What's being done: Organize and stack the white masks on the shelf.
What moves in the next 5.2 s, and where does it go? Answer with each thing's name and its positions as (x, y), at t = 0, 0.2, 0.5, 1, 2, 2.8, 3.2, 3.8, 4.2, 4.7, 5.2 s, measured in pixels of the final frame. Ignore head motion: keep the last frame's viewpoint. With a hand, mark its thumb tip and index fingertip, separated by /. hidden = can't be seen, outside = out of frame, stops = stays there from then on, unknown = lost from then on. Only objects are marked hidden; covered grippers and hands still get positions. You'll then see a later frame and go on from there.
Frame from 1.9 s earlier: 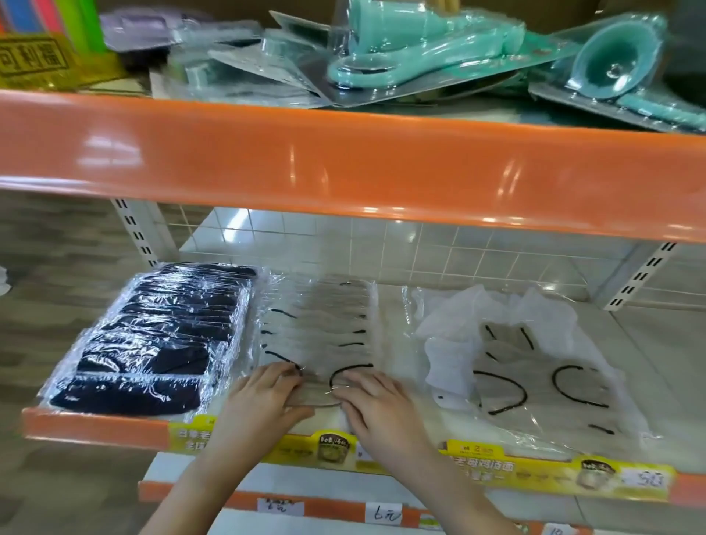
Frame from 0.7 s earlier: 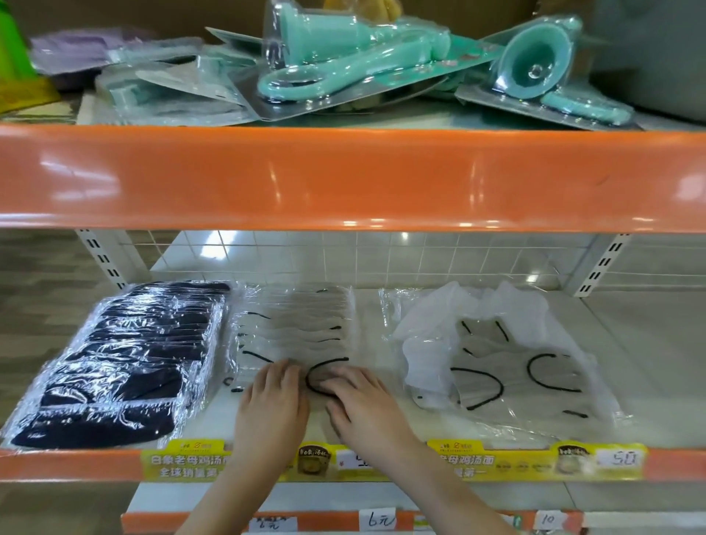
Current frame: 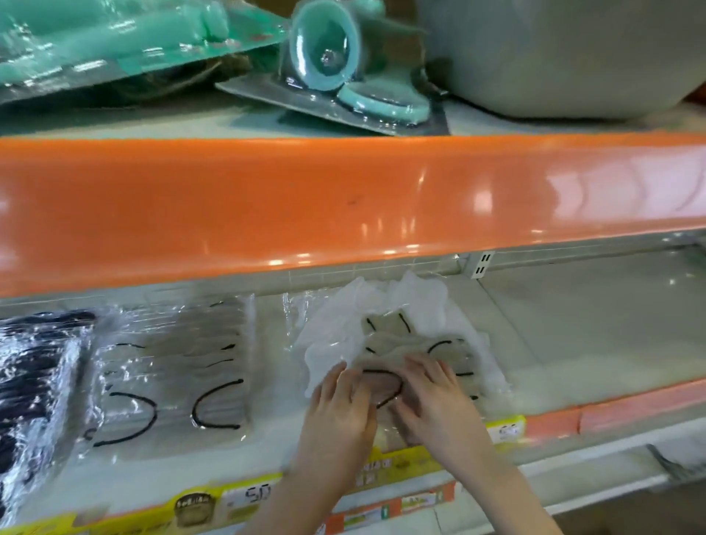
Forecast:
gray packaged mask with black loops: (413, 377) (413, 377) (410, 378) (400, 373) (306, 358) (169, 425) (168, 435) (173, 421) (168, 418) stops
left hand: (368, 402)/(368, 381) (397, 402)/(394, 385) (402, 410)/(389, 380) (380, 421)/(388, 385) (286, 370)/(286, 358) (131, 435)/(149, 421) (162, 466)/(154, 457) (170, 426)/(165, 444) (237, 429)/(237, 418) (380, 405)/(377, 387) (398, 415)/(391, 385)
right hand: (398, 402)/(391, 366) (418, 405)/(421, 373) (413, 396)/(418, 369) (419, 371)/(417, 370) (342, 363)/(326, 353) (197, 439)/(184, 434) (183, 451)/(191, 448) (181, 456)/(191, 434) (282, 412)/(280, 404) (398, 405)/(407, 373) (405, 395)/(420, 374)

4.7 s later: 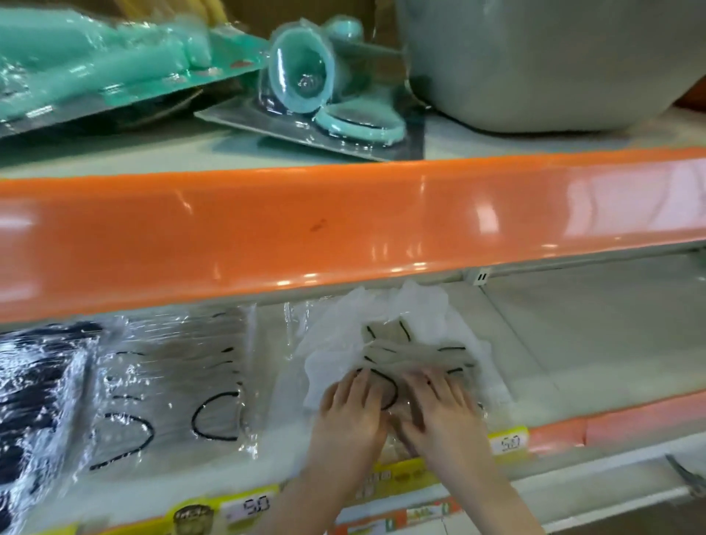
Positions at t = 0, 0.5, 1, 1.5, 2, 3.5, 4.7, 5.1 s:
gray packaged mask with black loops: (405, 390) (405, 390) (402, 395) (385, 388) (295, 392) (186, 425) (157, 430) (157, 430)
left hand: (378, 416)/(376, 398) (398, 426)/(391, 395) (382, 418)/(382, 402) (360, 413)/(364, 380) (262, 412)/(276, 401) (171, 468)/(147, 467) (396, 413)/(401, 405) (419, 414)/(414, 370)
right hand: (398, 416)/(407, 383) (405, 405)/(421, 384) (406, 399)/(425, 390) (415, 412)/(402, 386) (325, 426)/(300, 399) (174, 475)/(186, 456) (426, 397)/(415, 388) (426, 436)/(418, 391)

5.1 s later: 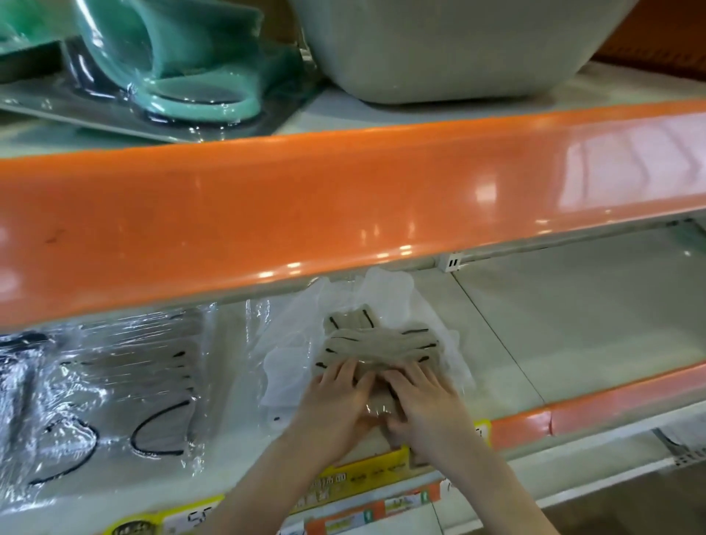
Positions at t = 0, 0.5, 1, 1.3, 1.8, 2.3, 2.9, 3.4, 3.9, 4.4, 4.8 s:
gray packaged mask with black loops: (381, 388) (380, 379) (368, 368) (322, 361) (176, 394) (87, 459) (103, 464) (110, 447) (101, 449) stops
left hand: (379, 410)/(376, 364) (346, 435)/(352, 402) (361, 392)/(350, 366) (294, 363)/(302, 357) (158, 393)/(163, 388) (49, 466)/(65, 464) (90, 497)/(97, 461) (108, 499)/(95, 465) (158, 448)/(173, 439) (294, 410)/(305, 400) (347, 404)/(354, 384)
right hand: (387, 433)/(380, 386) (388, 388)/(387, 386) (377, 364)/(381, 370) (322, 379)/(329, 358) (211, 410)/(190, 393) (137, 463)/(107, 461) (123, 483)/(131, 467) (129, 477)/(133, 470) (202, 433)/(199, 428) (340, 391)/(333, 384) (370, 404)/(381, 360)

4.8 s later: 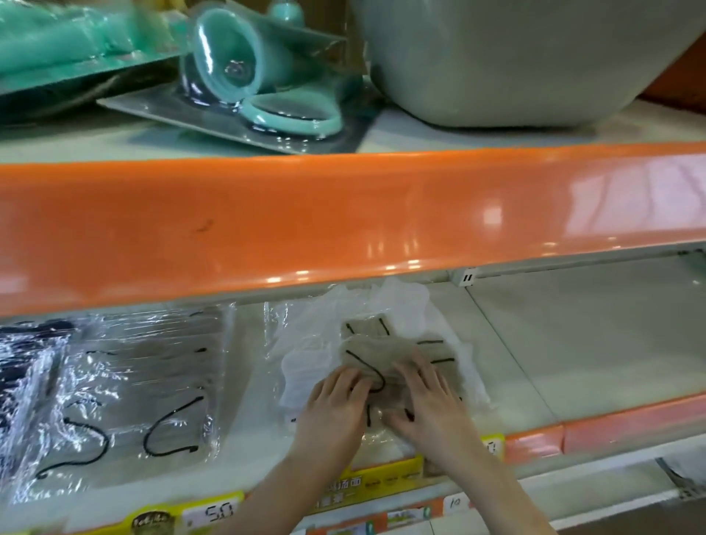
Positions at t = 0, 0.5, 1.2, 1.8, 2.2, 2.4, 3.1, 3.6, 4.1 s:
gray packaged mask with black loops: (397, 373) (384, 381) (376, 360) (257, 362) (148, 392) (109, 415) (107, 460) (116, 444) (122, 448)
left hand: (361, 411)/(369, 391) (371, 405)/(370, 387) (356, 363)/(359, 347) (219, 354)/(220, 356) (102, 398)/(109, 396) (55, 425)/(63, 420) (86, 476)/(86, 473) (118, 457)/(114, 451) (204, 431)/(216, 425)
right hand: (384, 411)/(396, 369) (393, 398)/(390, 386) (392, 357)/(384, 355) (311, 374)/(292, 366) (222, 400)/(194, 391) (189, 426)/(154, 413) (140, 467)/(145, 456) (143, 462)/(147, 456) (242, 427)/(234, 418)

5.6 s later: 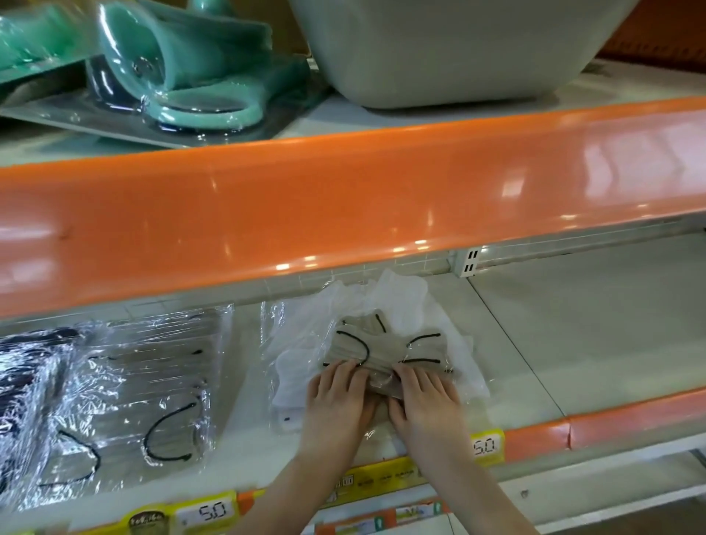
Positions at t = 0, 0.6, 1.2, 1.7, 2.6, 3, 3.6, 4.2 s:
gray packaged mask with black loops: (385, 361) (378, 376) (287, 380) (152, 410) (101, 461) (97, 459) (113, 457) (113, 457)
left hand: (374, 396)/(365, 383) (362, 392)/(353, 384) (256, 384)/(265, 379) (124, 426)/(134, 414) (76, 488)/(96, 480) (86, 476)/(98, 471) (219, 432)/(227, 428) (348, 406)/(351, 388)
right hand: (394, 402)/(399, 376) (397, 383)/(393, 387) (319, 394)/(299, 386) (217, 441)/(177, 421) (146, 474)/(147, 460) (140, 472)/(146, 456) (258, 430)/(250, 417) (378, 403)/(380, 374)

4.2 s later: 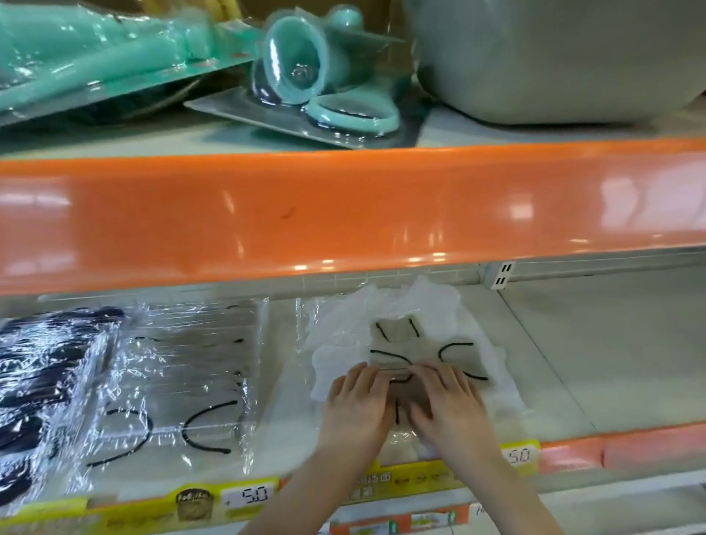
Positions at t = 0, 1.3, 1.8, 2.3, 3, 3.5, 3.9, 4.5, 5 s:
gray packaged mask with black loops: (426, 363) (407, 378) (345, 378) (213, 394) (175, 436) (174, 445) (177, 436) (182, 430) (171, 437)
left hand: (387, 404)/(387, 388) (381, 391)/(392, 380) (304, 384)/(316, 377) (167, 396)/(176, 391) (133, 454)/(142, 442) (143, 484)/(139, 467) (142, 465)/(141, 459) (179, 441)/(186, 441) (313, 411)/(308, 420)
right hand: (416, 404)/(415, 377) (437, 393)/(425, 385) (392, 378)/(374, 373) (268, 397)/(243, 392) (204, 447)/(197, 446) (192, 456)/(199, 462) (199, 452)/(202, 458) (222, 439)/(215, 431) (338, 410)/(333, 398)

